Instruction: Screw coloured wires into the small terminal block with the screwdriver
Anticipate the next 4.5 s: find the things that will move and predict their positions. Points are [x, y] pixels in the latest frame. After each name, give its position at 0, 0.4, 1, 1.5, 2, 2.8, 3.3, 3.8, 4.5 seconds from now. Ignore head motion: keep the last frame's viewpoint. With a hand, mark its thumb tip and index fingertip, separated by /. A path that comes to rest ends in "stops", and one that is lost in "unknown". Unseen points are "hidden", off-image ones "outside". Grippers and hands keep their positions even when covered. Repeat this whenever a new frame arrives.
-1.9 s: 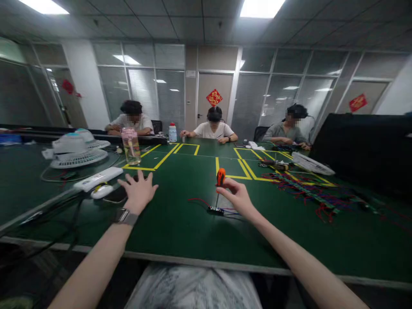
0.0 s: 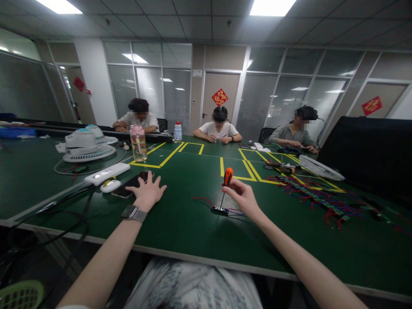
right hand: [224, 188]/[223, 188] [224, 189]/[223, 189] [223, 191]/[221, 188] [223, 191]/[221, 190] [223, 191]/[221, 189] [225, 188]/[217, 187] [222, 213]/[219, 209] stops

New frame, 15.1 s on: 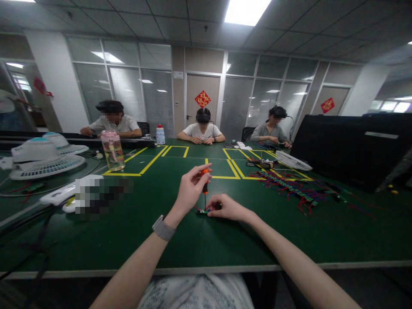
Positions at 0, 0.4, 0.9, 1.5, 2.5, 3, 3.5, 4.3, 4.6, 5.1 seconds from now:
left hand: [210, 174]/[212, 165] [206, 172]/[212, 163] [207, 173]/[213, 163] [206, 172]/[212, 162] [206, 171]/[212, 164] [203, 169]/[209, 165] [203, 170]/[210, 164] [209, 174]/[212, 168] stops

